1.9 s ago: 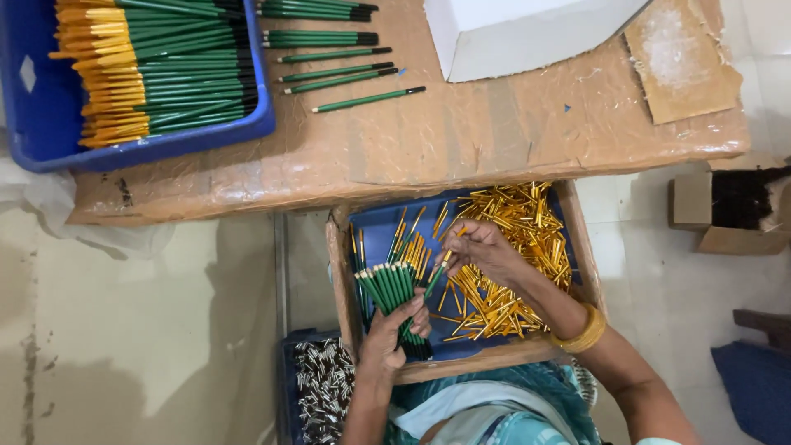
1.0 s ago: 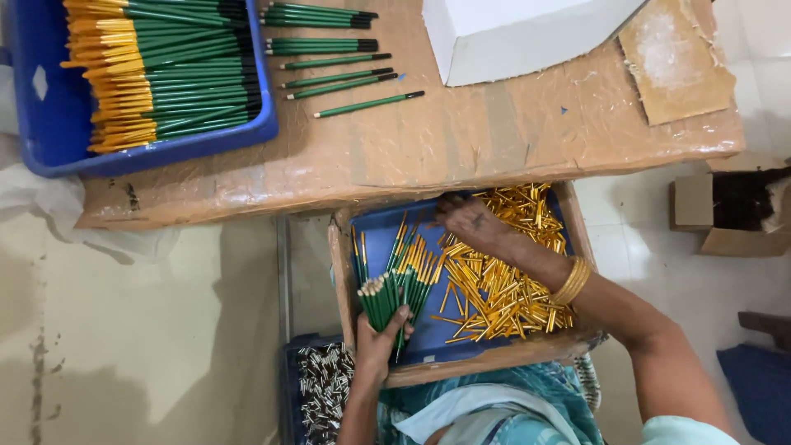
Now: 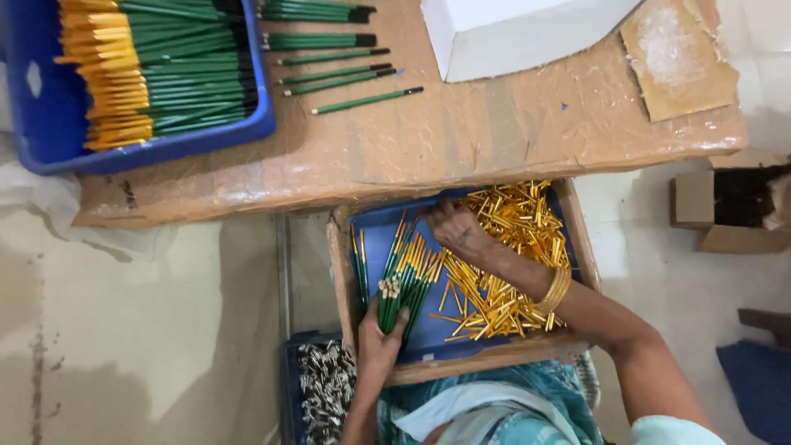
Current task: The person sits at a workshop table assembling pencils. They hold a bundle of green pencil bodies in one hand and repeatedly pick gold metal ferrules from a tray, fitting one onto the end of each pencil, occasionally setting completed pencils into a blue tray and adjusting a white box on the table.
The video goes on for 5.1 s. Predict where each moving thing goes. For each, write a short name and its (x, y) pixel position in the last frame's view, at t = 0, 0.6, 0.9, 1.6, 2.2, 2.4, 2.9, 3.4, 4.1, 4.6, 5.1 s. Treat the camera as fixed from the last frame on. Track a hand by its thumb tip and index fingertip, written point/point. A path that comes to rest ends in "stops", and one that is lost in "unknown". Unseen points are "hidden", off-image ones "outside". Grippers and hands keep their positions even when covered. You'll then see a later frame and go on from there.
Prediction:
bundle of green pencil bodies: (388, 307) (387, 298) (401, 312) (384, 295) (403, 315) (385, 313) (389, 290) (386, 312) (386, 290) (406, 309) (380, 305)
left hand: (406, 310)/(395, 298) (416, 302)/(417, 290) (406, 317)/(399, 303) (410, 301)/(411, 289) (407, 316)/(400, 301) (403, 316)/(401, 306) (414, 296)/(416, 286) (401, 313)/(395, 302) (413, 298)/(415, 287) (401, 325)/(392, 297) (397, 314)/(392, 309)
right hand: (447, 232)/(437, 217) (436, 250)/(435, 255) (444, 238)/(442, 235) (443, 232)/(439, 233) (445, 243)/(443, 237) (450, 228)/(442, 211) (446, 239)/(439, 245) (457, 237)/(446, 229) (443, 243)/(439, 247) (445, 251)/(431, 242) (444, 255)/(449, 251)

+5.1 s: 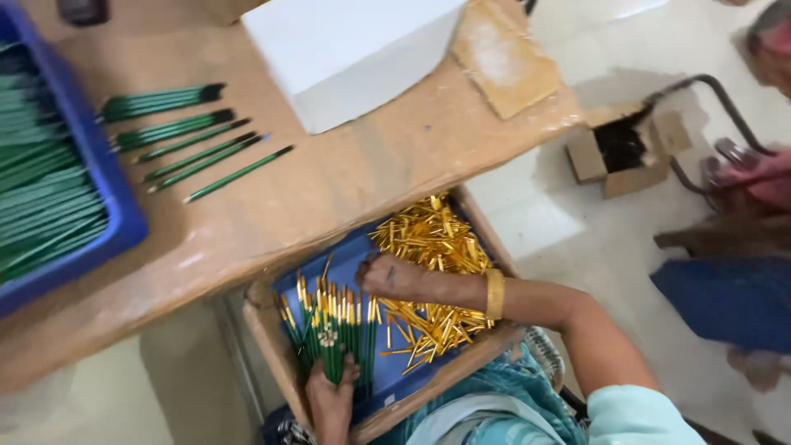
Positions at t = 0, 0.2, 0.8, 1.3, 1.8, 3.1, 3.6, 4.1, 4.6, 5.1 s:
bundle of green pencil bodies: (331, 356) (335, 352) (324, 354) (335, 365) (329, 375) (342, 354) (322, 357) (344, 363) (319, 359) (352, 362)
gold metal ferrule: hidden hidden hidden hidden hidden hidden hidden hidden (356, 278) (369, 309)
left hand: (350, 358)/(345, 355) (354, 359)/(350, 350) (350, 351)/(352, 340) (363, 354)/(358, 340) (342, 367)/(342, 359) (350, 356)/(337, 353) (350, 350)/(352, 338) (354, 364)/(342, 349) (344, 353)/(341, 335) (370, 352)/(369, 348)
right hand: (372, 285)/(375, 279) (371, 273)/(373, 269) (368, 279)/(365, 284) (368, 291)/(370, 296) (344, 272)/(339, 266) (389, 287)/(380, 279) (367, 282)/(364, 288) (350, 289)/(354, 280) (354, 276)/(352, 274) (366, 300)/(367, 304)

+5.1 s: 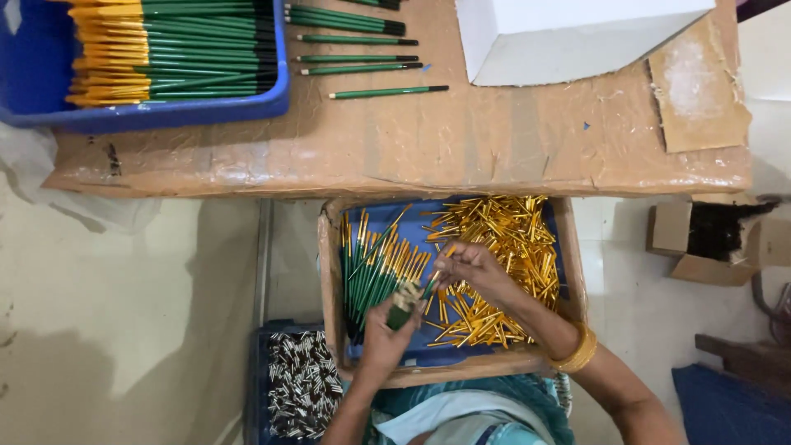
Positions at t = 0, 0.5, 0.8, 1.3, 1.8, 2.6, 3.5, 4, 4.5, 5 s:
bundle of green pencil bodies: (400, 309) (371, 303) (380, 287) (418, 314) (373, 304) (418, 309) (403, 290) (393, 306) (394, 283) (419, 305)
gold metal ferrule: hidden hidden (444, 249) (441, 282) hidden hidden hidden hidden hidden hidden
left hand: (421, 308)/(421, 304) (389, 310)/(390, 303) (408, 298)/(412, 285) (413, 321)/(413, 301) (394, 307)/(385, 292) (408, 321)/(416, 293) (427, 303)/(433, 290) (401, 316)/(398, 298) (417, 295)/(420, 281) (420, 308)/(421, 292)
right hand: (441, 260)/(438, 264) (433, 226)/(433, 217) (450, 239)/(446, 242) (444, 270)/(443, 276) (443, 230)/(440, 221) (450, 259)/(449, 265) (465, 247)/(461, 253) (457, 220)/(454, 211) (455, 232)/(455, 228) (446, 256)/(448, 259)

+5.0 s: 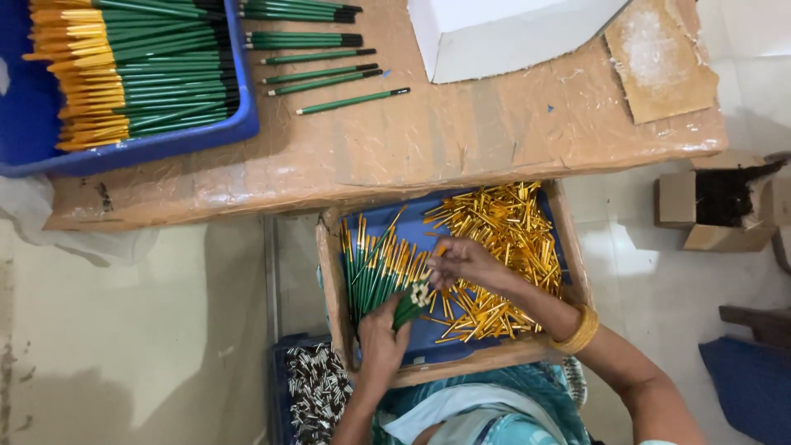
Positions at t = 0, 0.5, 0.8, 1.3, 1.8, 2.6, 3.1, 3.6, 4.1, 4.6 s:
bundle of green pencil bodies: (409, 305) (369, 297) (377, 288) (381, 302) (364, 288) (381, 287) (381, 301) (381, 289) (394, 308) (378, 294)
left hand: (410, 309)/(409, 293) (391, 298)/(391, 283) (403, 292)/(410, 278) (388, 310)/(380, 292) (387, 296)/(387, 279) (406, 300)/(411, 290) (396, 304)/(400, 300) (402, 299)/(410, 287) (388, 321)/(387, 293) (399, 303)/(400, 288)
right hand: (431, 254)/(434, 257) (433, 219)/(430, 209) (439, 231)/(436, 236) (404, 238)/(408, 240) (409, 238)/(407, 230) (429, 254)/(432, 256) (430, 229)/(431, 222) (432, 240)/(431, 245) (432, 250)/(433, 242) (434, 235)/(433, 236)

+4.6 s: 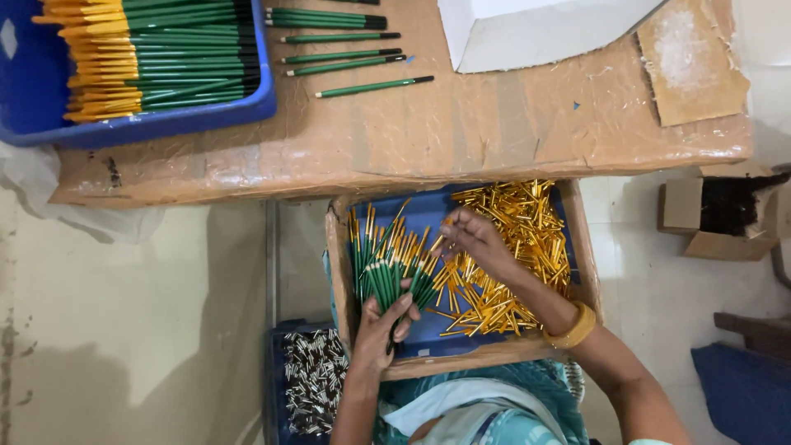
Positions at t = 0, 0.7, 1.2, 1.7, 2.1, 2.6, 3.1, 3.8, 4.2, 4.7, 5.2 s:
bundle of green pencil bodies: (386, 288) (411, 305) (381, 290) (388, 285) (390, 290) (354, 284) (300, 300) (376, 293) (367, 286) (392, 279) (385, 297)
left hand: (406, 298)/(407, 283) (405, 318)/(405, 286) (400, 303)/(402, 290) (412, 297)/(418, 283) (416, 301)/(421, 287) (356, 293)/(351, 264) (325, 292)/(333, 278) (383, 299)/(378, 284) (383, 297)/(384, 296) (410, 292)/(418, 280) (394, 309)/(392, 294)
right hand: (445, 231)/(443, 232) (447, 244)/(447, 243) (452, 215)/(449, 208) (446, 239)/(446, 242) (444, 250)/(444, 254) (441, 325)/(431, 311) (431, 298)/(426, 287) (452, 213)/(445, 206) (459, 210)/(455, 203) (446, 233)/(443, 239) (453, 222)/(448, 215)

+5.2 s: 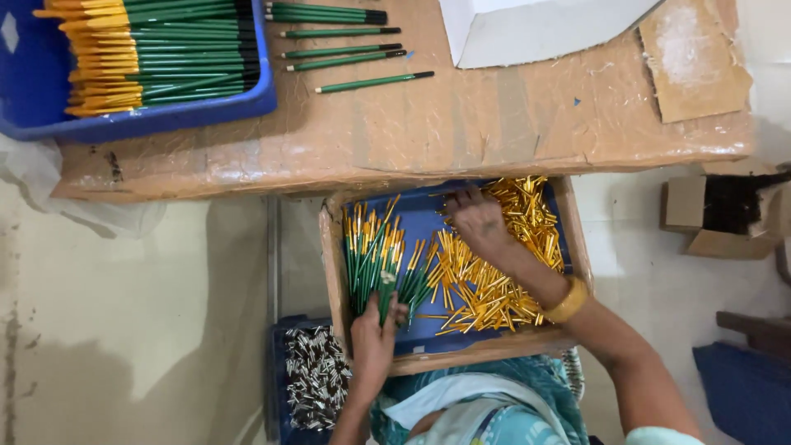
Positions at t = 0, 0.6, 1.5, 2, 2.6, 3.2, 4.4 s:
bundle of green pencil bodies: (386, 297) (390, 277) (384, 299) (390, 287) (387, 291) (394, 285) (395, 290)
left hand: (395, 309)/(392, 294) (407, 291)/(412, 275) (393, 308)/(396, 302) (410, 295)/(417, 281) (394, 304)/(400, 297) (410, 296)/(418, 281) (402, 305)/(405, 297)
right hand: (453, 222)/(448, 215) (451, 216)/(450, 209) (435, 216)/(438, 208) (440, 235)/(438, 242) (453, 219)/(451, 213) (443, 238)/(439, 244) (450, 219)/(450, 216)

